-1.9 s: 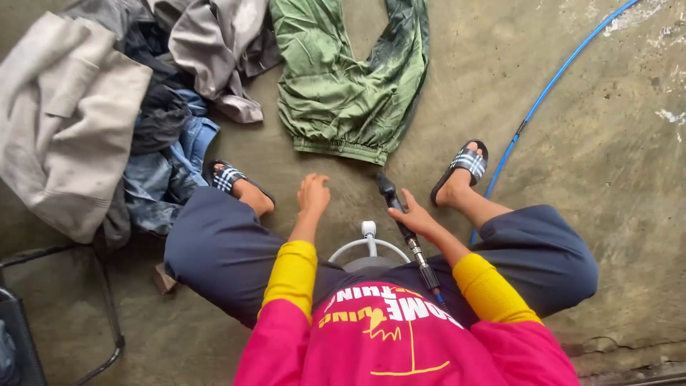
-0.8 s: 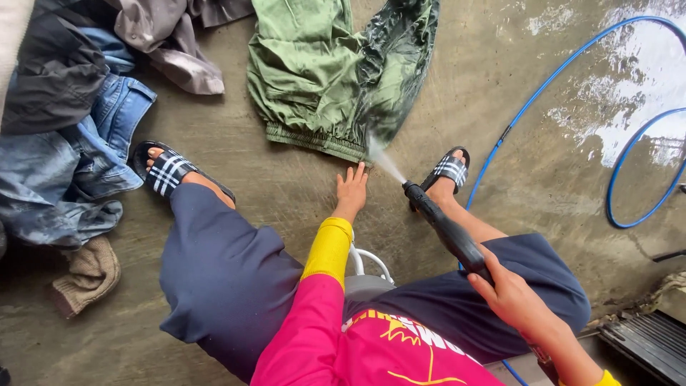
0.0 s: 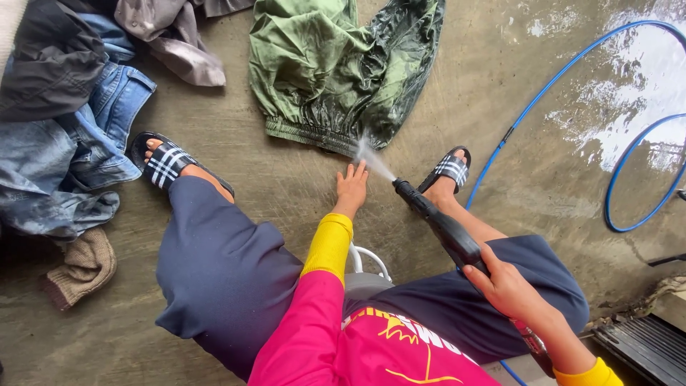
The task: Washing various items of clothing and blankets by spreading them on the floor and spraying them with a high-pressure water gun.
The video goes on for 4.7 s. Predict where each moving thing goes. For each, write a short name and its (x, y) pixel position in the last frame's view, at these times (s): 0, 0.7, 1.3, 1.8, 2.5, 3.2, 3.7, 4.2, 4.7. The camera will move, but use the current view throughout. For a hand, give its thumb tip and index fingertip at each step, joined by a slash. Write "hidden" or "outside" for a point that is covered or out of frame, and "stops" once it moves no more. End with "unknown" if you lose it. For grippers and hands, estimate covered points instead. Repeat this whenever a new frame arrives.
green pants: (341, 71) (341, 71) (341, 71) (341, 71) (341, 71) (339, 75) (338, 79) (345, 101) (346, 100)
black pressure washer gun: (450, 233) (452, 241) (445, 235) (442, 235) (493, 232) (477, 243) (499, 244) (500, 252) (467, 258)
left hand: (356, 186)/(366, 171) (357, 186)/(367, 171) (357, 185)/(368, 172) (358, 186)/(366, 168) (363, 172)/(359, 149) (375, 184)/(363, 163) (342, 149)/(349, 146) (381, 205)/(386, 188) (368, 202)/(369, 191)
right hand: (467, 268)/(471, 262) (472, 282)/(470, 248) (461, 268)/(458, 243) (464, 272)/(460, 249) (504, 270)/(496, 274) (486, 274)/(481, 279) (507, 280)/(497, 279) (509, 293)/(494, 297) (479, 303)/(470, 309)

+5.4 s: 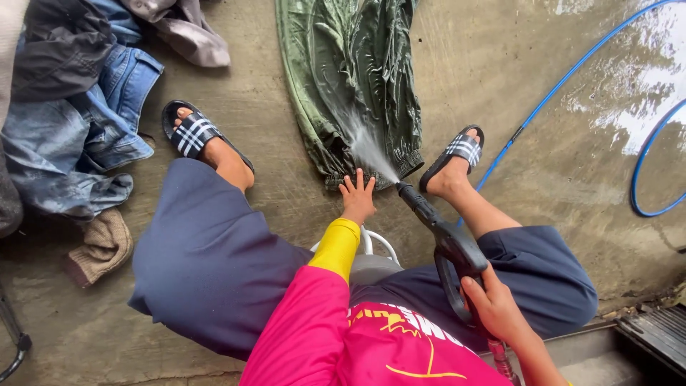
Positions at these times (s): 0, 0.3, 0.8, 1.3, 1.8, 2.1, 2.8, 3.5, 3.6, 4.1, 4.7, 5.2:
green pants: (354, 86) (352, 82) (356, 86) (354, 93) (365, 93) (361, 96) (358, 111) (355, 102) (352, 104) (354, 112) (355, 122) (357, 126)
black pressure washer gun: (452, 244) (444, 256) (429, 250) (450, 246) (477, 235) (463, 230) (436, 243) (438, 240) (439, 240) (486, 229) (497, 221) (514, 207)
left hand: (375, 210)/(373, 177) (374, 209)/(373, 177) (371, 205)/(376, 178) (364, 201)/(362, 173) (368, 190)/(366, 185) (381, 198)/(380, 174) (382, 194)/(382, 176) (366, 191)/(380, 176) (369, 185)/(372, 179) (373, 208)/(381, 207) (391, 183)/(406, 173) (410, 213)/(422, 215)
right hand: (466, 281)/(465, 274) (464, 295)/(460, 302) (448, 284)/(448, 286) (465, 283)/(464, 292) (488, 279)/(477, 281) (476, 266)/(472, 272) (457, 276)/(456, 285) (456, 270)/(455, 280) (456, 269)/(457, 280) (494, 259)/(490, 263) (506, 252)/(493, 255) (521, 240)/(499, 250)

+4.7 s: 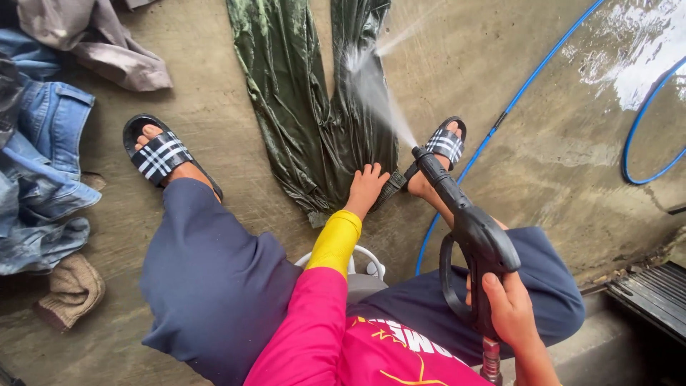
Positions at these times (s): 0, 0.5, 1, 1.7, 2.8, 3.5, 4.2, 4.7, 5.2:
black pressure washer gun: (479, 238) (496, 225) (467, 212) (473, 232) (425, 229) (403, 237) (402, 225) (429, 217) (432, 209)
left hand: (373, 184)/(387, 172) (394, 214)/(407, 214) (387, 203)/(384, 171) (375, 188)/(379, 165) (349, 199)/(355, 168) (331, 207)/(336, 180) (376, 226)/(375, 227) (372, 193)/(361, 164) (380, 211)/(366, 191)
right hand: (488, 273)/(477, 273) (503, 263)/(481, 271) (479, 248)/(471, 240) (480, 274)/(461, 284) (444, 267)/(440, 276) (422, 271)/(423, 282) (420, 266)/(411, 277) (444, 253)/(438, 258) (446, 246)/(439, 244)

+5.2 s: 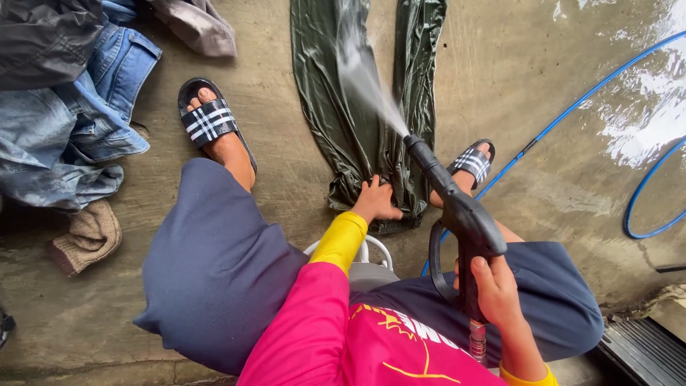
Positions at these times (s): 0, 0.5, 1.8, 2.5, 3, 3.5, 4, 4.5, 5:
black pressure washer gun: (466, 220) (451, 231) (464, 227) (473, 218) (457, 220) (468, 225) (473, 178) (478, 189) (520, 219)
left hand: (402, 215)/(389, 193) (390, 200)/(395, 189) (389, 193)/(384, 165) (387, 194)/(387, 190) (392, 183)/(388, 156) (384, 192)/(387, 169) (383, 193)/(383, 173) (382, 192)/(383, 171) (397, 179)/(398, 178)
right hand: (477, 256)/(467, 254) (463, 271)/(453, 280) (474, 262)/(466, 268) (482, 251)/(473, 249) (468, 252)/(465, 248) (480, 261)/(475, 255) (484, 213)/(491, 199) (490, 228)/(495, 216) (521, 254)/(512, 250)

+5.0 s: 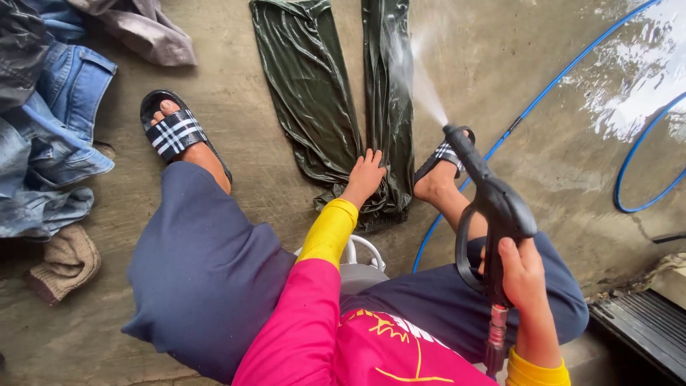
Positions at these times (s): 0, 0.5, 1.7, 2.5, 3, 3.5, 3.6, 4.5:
green pants: (345, 123) (359, 125) (359, 126) (362, 128) (364, 129) (363, 121) (366, 127) (366, 159)
black pressure washer gun: (498, 204) (502, 192) (482, 213) (496, 193) (484, 185) (501, 168) (489, 168) (424, 167)
left hand: (378, 174)/(380, 173) (395, 220)/(399, 221) (383, 163)/(388, 162) (395, 194)/(393, 196) (389, 194)/(391, 195) (372, 128)/(379, 131) (349, 86)/(355, 81) (340, 95)/(335, 58)
right hand: (502, 240)/(494, 236) (509, 224)/(501, 221) (494, 247)/(477, 260) (502, 227)/(494, 225) (488, 225)/(491, 210) (487, 201)/(501, 182) (475, 200)/(491, 181) (408, 129)/(407, 115)

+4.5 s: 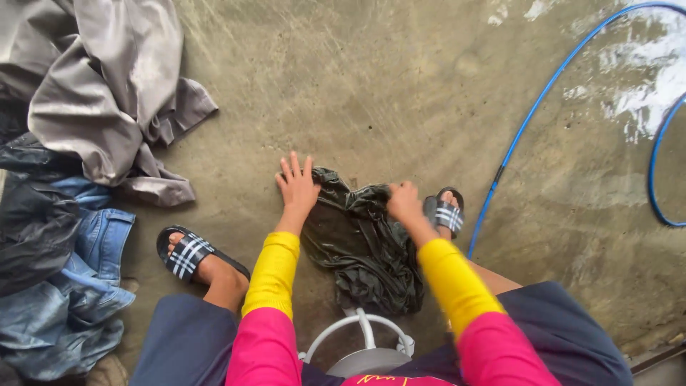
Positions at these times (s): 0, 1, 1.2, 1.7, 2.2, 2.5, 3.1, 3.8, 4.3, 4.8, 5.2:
green pants: (359, 236) outside outside (286, 68) (301, 106) (316, 129) (330, 136) (332, 138) (332, 138) (333, 134) (329, 128)
black pressure washer gun: (431, 209) (431, 209) (431, 209) (431, 209) (431, 209) (399, 240) (406, 229) (412, 296) (409, 316) (411, 328) (429, 326)
left hand: (320, 187)/(309, 159) outside unknown
right hand: (391, 200)/(388, 188) outside outside (379, 246)/(368, 234) (376, 236)/(375, 230) (389, 254)/(398, 227) (399, 267)/(413, 237) (434, 343)/(430, 310) (435, 364)/(433, 365) (431, 366)/(436, 369) (453, 374)/(456, 382)

